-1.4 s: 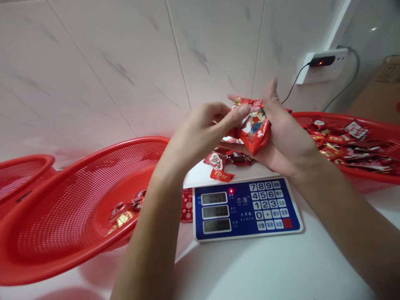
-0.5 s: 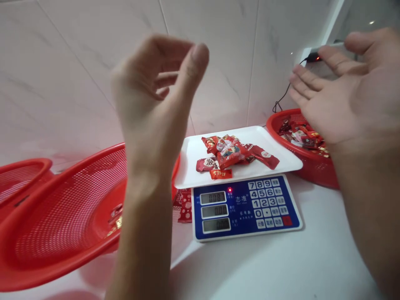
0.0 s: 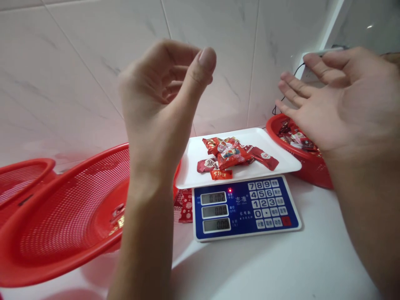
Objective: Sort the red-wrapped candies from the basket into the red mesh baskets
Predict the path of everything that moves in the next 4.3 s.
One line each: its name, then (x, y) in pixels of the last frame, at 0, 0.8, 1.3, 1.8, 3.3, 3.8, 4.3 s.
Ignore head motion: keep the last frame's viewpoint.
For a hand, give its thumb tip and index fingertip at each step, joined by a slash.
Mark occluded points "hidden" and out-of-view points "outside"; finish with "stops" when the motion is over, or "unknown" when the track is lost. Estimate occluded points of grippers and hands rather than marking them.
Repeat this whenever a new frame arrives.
red cartoon-printed candy packet: (231, 153) (231, 153) (231, 153) (231, 153) (238, 136) (129, 132) hidden
small bunch of red and orange candies: (214, 167) (214, 167) (214, 167) (214, 167) (214, 167) (214, 167) (217, 155)
left hand: (213, 58)/(223, 68) (268, 125)/(259, 83) (206, 187)/(220, 136) (210, 177)/(215, 125) (236, 153)/(233, 144) (144, 142)/(137, 138) (129, 188)/(149, 174)
right hand: (317, 65)/(299, 48) (278, 76)/(266, 64) (243, 178)/(232, 133) (245, 174)/(233, 132) (265, 147)/(256, 143) (232, 148)/(232, 136) (212, 173)/(201, 160)

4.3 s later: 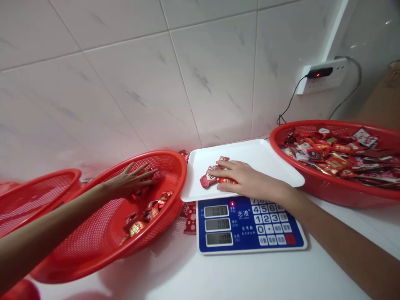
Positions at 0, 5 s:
right hand: (215, 187)/(205, 173) (256, 127)/(250, 104)

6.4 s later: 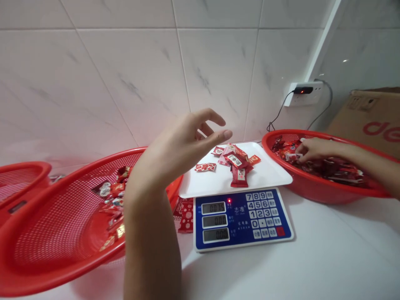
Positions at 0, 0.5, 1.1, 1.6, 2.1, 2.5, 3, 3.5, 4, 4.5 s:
white and red candy packet: (292, 157) (243, 151) (250, 173) stops
maroon candy packet with white lettering: hidden hidden hidden hidden hidden (296, 112) (262, 141) (307, 117) (297, 120) hidden
small dark red candy packet: hidden hidden hidden hidden hidden (289, 128) (230, 138) (222, 151) stops
left hand: (235, 131)/(226, 130) (236, 138)/(227, 132) (244, 144)/(233, 135) (243, 144)/(232, 136) (235, 145)/(226, 137) (235, 143)/(227, 135) (226, 136)/(226, 136) (234, 110)/(233, 108) (234, 114)/(234, 114) (249, 140)/(239, 127)
right hand: (299, 158)/(299, 163) (244, 159)/(241, 151) (262, 131)/(260, 123) (259, 133)/(252, 125) (287, 167)/(284, 168) (280, 123)/(273, 116) (253, 135)/(251, 120) (307, 101)/(306, 77) (289, 106)/(290, 85) (289, 146)/(295, 137)

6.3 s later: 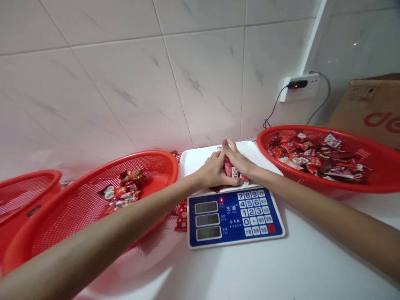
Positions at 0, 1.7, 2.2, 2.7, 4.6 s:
handful of red and pink candies: (231, 171) (118, 141) hidden hidden hidden
few red and white patterned candies: (200, 170) (200, 170) (208, 176) (214, 164) hidden
left hand: (242, 183)/(235, 151) (155, 143)/(155, 138) unknown
right hand: (220, 138)/(221, 138) (218, 169)/(227, 148) (206, 183)/(202, 171) (208, 171)/(211, 165) (299, 154)/(286, 145)

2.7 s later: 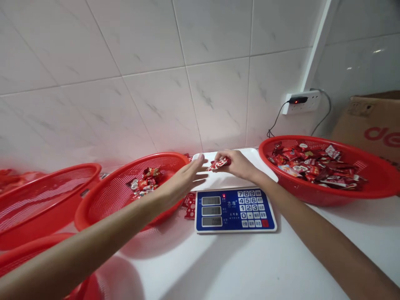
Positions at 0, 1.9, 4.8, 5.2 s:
left hand: (207, 153)/(212, 161) (257, 138)/(255, 136) (219, 160)/(217, 155) (220, 161)/(218, 156)
right hand: (214, 170)/(217, 165) (294, 161)/(283, 153) (299, 171)/(296, 162) (296, 157)/(296, 154)

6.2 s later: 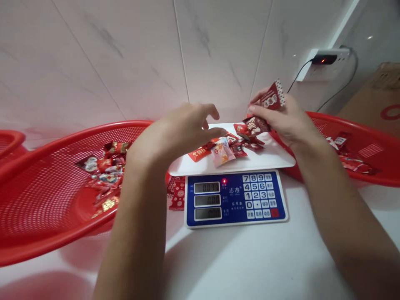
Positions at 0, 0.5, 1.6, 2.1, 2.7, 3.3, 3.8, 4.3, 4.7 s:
bunch of dark red candy packets: (265, 108) (256, 116) (244, 138) (252, 139) stops
red candy packet: hidden hidden hidden hidden hidden (269, 108) (236, 146) stops
dark red and gold candy packet: hidden hidden hidden hidden hidden (285, 91) (345, 94) (348, 93) hidden
left hand: (223, 134)/(218, 125) (232, 136)/(227, 128) (236, 133)/(229, 128) (229, 129)/(223, 119) (228, 129)/(221, 119) (225, 128)/(220, 118) (223, 128)/(220, 117) (228, 130)/(221, 119) (234, 132)/(221, 104)
right hand: (242, 111)/(249, 107) (241, 110)/(247, 110) (246, 135)/(232, 121) unknown

